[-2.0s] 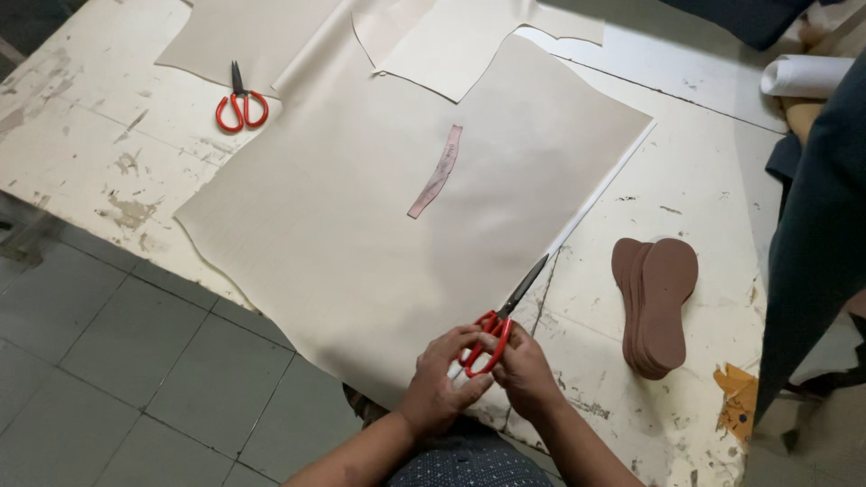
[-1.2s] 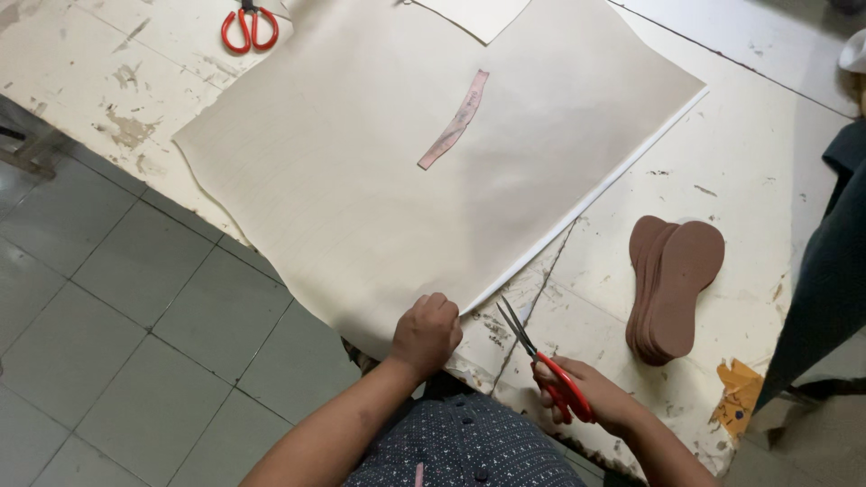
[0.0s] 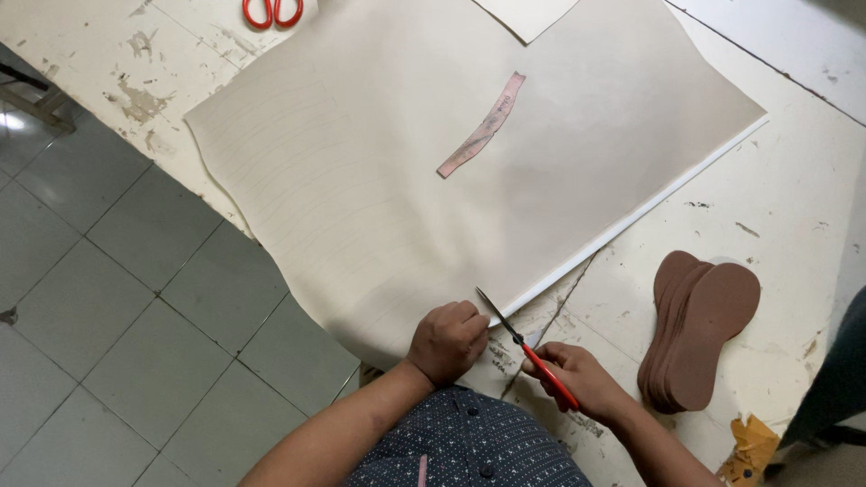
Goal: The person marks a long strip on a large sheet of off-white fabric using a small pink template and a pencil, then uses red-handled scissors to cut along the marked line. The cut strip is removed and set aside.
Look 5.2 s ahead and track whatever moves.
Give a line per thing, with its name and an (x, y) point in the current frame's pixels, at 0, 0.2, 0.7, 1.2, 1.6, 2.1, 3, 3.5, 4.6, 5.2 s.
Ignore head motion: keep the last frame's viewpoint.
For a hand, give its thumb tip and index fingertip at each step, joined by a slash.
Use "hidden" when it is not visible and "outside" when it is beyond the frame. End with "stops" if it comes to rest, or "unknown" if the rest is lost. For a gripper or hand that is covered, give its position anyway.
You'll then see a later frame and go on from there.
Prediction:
red-handled scissors: (528, 350) (526, 347) (522, 338) (510, 318) (493, 290) (484, 274) (470, 252) (457, 235) (429, 197) (415, 172)
left hand: (485, 331)/(482, 328) (483, 329)/(481, 327) (479, 333)/(478, 329) (476, 333)/(476, 329) (475, 336)/(476, 329) (463, 341)/(468, 333) (431, 344)/(439, 343) (414, 354)/(420, 352) (380, 370)/(379, 370) (346, 378)/(350, 372)
right hand: (525, 362)/(530, 375) (523, 358)/(526, 365) (519, 346)/(521, 358) (511, 322)/(509, 335) (491, 294)/(491, 310) (482, 281)/(484, 294) (467, 256)/(476, 274) (448, 239)/(458, 256) (421, 196)/(435, 216) (405, 170)/(417, 193)

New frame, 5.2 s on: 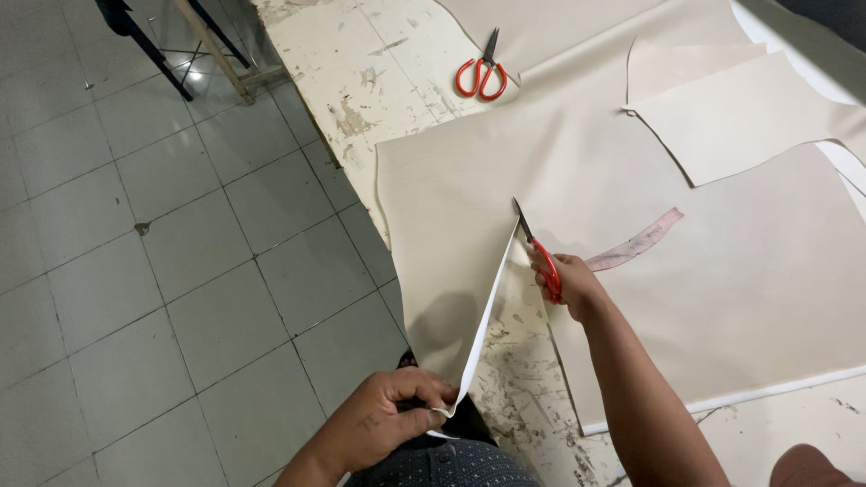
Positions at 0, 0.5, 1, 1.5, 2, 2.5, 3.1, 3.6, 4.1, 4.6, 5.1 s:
red-handled scissors: (539, 249) (533, 241) (533, 240) (530, 256) (517, 240) (513, 221) (511, 204) (510, 190) (509, 176) (530, 228) (492, 200)
off-white fabric strip: (444, 264) (429, 248) (399, 227) (406, 216) (406, 219) (402, 217) (401, 206) (404, 204) (407, 186) (314, 121) (316, 94)
left hand: (437, 419)/(441, 414) (387, 406)/(394, 401) (312, 211)/(319, 219) (503, 254)/(500, 200) (489, 230)/(493, 214) (486, 225)/(487, 211) (478, 218)/(480, 203) (471, 216)/(472, 200) (455, 211)/(455, 195) (288, 87)/(286, 80) (283, 66)/(287, 57)
right hand: (532, 244)/(531, 267) (527, 237)/(531, 261) (526, 240)/(530, 261) (529, 258)/(526, 275) (514, 237)/(510, 260) (511, 219)/(506, 242) (510, 207)/(504, 226) (506, 191)/(504, 210) (503, 178)/(504, 198) (521, 245)/(542, 249) (476, 212)/(505, 217)

